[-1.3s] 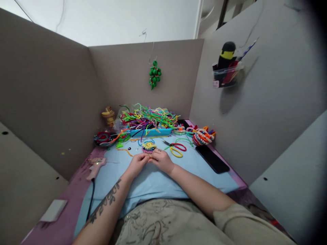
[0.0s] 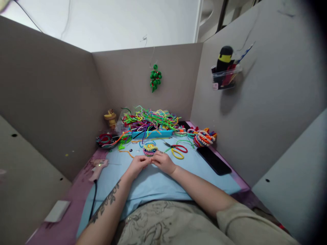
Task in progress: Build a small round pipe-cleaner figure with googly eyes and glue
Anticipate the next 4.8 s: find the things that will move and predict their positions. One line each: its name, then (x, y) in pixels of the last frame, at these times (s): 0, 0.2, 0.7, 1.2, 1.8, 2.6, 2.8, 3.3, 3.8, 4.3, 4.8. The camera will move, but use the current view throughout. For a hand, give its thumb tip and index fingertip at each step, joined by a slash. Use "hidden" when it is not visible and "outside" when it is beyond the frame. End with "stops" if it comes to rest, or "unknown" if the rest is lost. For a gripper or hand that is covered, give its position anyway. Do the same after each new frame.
left hand: (152, 159)/(151, 164) (152, 158)/(151, 164) (150, 157)/(151, 160) (150, 159)/(149, 162) (150, 157)/(150, 161) (151, 160)/(152, 160) (150, 158)/(149, 162) (146, 156)/(146, 159) (150, 160)/(149, 159) (147, 155)/(150, 161) (149, 156)/(149, 161)

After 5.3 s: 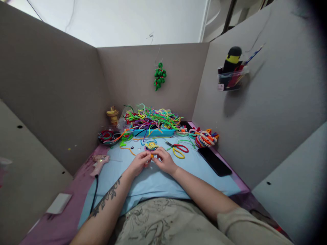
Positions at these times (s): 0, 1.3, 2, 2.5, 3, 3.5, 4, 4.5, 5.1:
pink hot glue gun: (100, 163) (100, 163) (100, 163) (98, 162) (97, 159) (125, 150) (132, 157) (136, 159) (140, 161)
left hand: (152, 155)/(151, 158) (135, 146)/(134, 146) (143, 152)/(142, 154) (98, 166)/(93, 163) (102, 161)/(99, 162) (132, 156)/(132, 152) (138, 163)/(136, 157) (141, 167)/(142, 163) (145, 170)/(144, 170)
right hand: (154, 158)/(151, 154) (152, 161)/(152, 158) (154, 161)/(151, 157) (154, 162)/(152, 160) (154, 164)/(152, 161) (153, 159)/(151, 160) (152, 157)/(151, 160) (153, 151)/(155, 153) (153, 152)/(155, 153)

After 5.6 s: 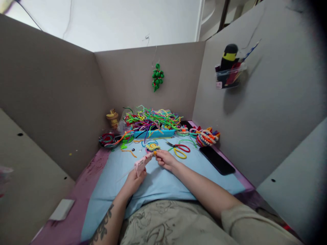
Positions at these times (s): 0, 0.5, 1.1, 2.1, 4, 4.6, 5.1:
pink hot glue gun: (142, 163) (143, 164) (127, 160) (109, 166) (109, 166) (109, 165) (126, 161)
small orange pipe-cleaner piece: (148, 159) (148, 159) (148, 159) (148, 159) (148, 159) (147, 158) (152, 151)
left hand: (146, 172)/(145, 175) (147, 172)/(146, 173) (133, 165)/(132, 155) (111, 171)/(105, 166) (111, 171)/(105, 165) (111, 171)/(106, 166) (128, 167)/(132, 160)
right hand: (154, 153)/(156, 154) (155, 152)/(156, 154) (158, 150)/(158, 152) (155, 152)/(154, 151) (151, 153)/(150, 151) (149, 158)/(149, 158) (153, 152)/(153, 153)

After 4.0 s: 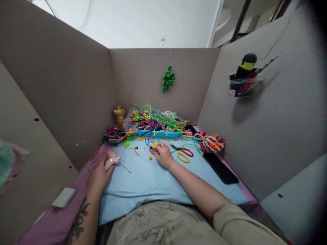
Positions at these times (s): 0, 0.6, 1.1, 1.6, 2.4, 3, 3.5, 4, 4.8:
pink hot glue gun: (112, 160) (113, 159) (131, 157) (142, 162) (144, 163) (145, 163) (141, 159) (110, 159) (108, 162)
small orange pipe-cleaner piece: (151, 159) (150, 157) (156, 150) (155, 151) (155, 151) (155, 151) (163, 145) (160, 148) (161, 151)
left hand: (114, 165)/(108, 158) (114, 165)/(109, 159) (133, 163)/(136, 157) (144, 171)/(146, 162) (146, 172)/(150, 157) (147, 172)/(150, 157) (141, 167)/(142, 156) (111, 162)/(108, 159) (153, 149)/(155, 147)
right hand: (154, 152)/(153, 150) (152, 157)/(151, 158) (157, 151)/(157, 153) (157, 152)/(156, 154) (156, 152)/(156, 154) (157, 152)/(157, 154) (164, 147)/(163, 148) (162, 149)/(162, 152) unknown

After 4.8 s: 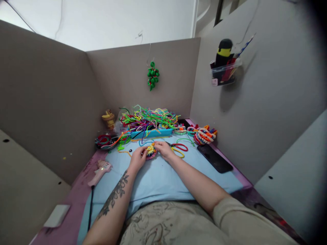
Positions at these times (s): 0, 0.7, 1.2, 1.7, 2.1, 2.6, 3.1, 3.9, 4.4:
left hand: (146, 150)/(148, 148) (147, 153)/(150, 148) (147, 153)/(151, 149) (144, 151)/(146, 146) (146, 153)/(144, 143) (147, 153)/(143, 143) (147, 152)/(142, 142) (147, 153)/(143, 144) (146, 151)/(141, 141)

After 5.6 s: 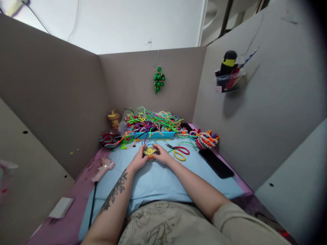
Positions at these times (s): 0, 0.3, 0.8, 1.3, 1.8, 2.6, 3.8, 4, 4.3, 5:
lime green pipe cleaner: hidden hidden hidden hidden hidden hidden (148, 138) (139, 137) (108, 144) (138, 134)
left hand: (149, 156)/(147, 145) (150, 157)/(146, 144) (148, 157)/(143, 142) (148, 155)/(145, 144) (134, 149)/(137, 149) (138, 147)/(135, 143) (147, 142)/(145, 140) (134, 143)/(131, 142) (110, 143)/(108, 142) (150, 149)/(152, 144)
right hand: (153, 155)/(152, 145) (152, 157)/(151, 147) (157, 152)/(156, 144) (157, 151)/(156, 146) (175, 134)/(173, 133) (151, 137)/(148, 137) (152, 129)/(150, 131) (147, 126)/(144, 130) (147, 125)/(145, 127) (153, 149)/(153, 149)

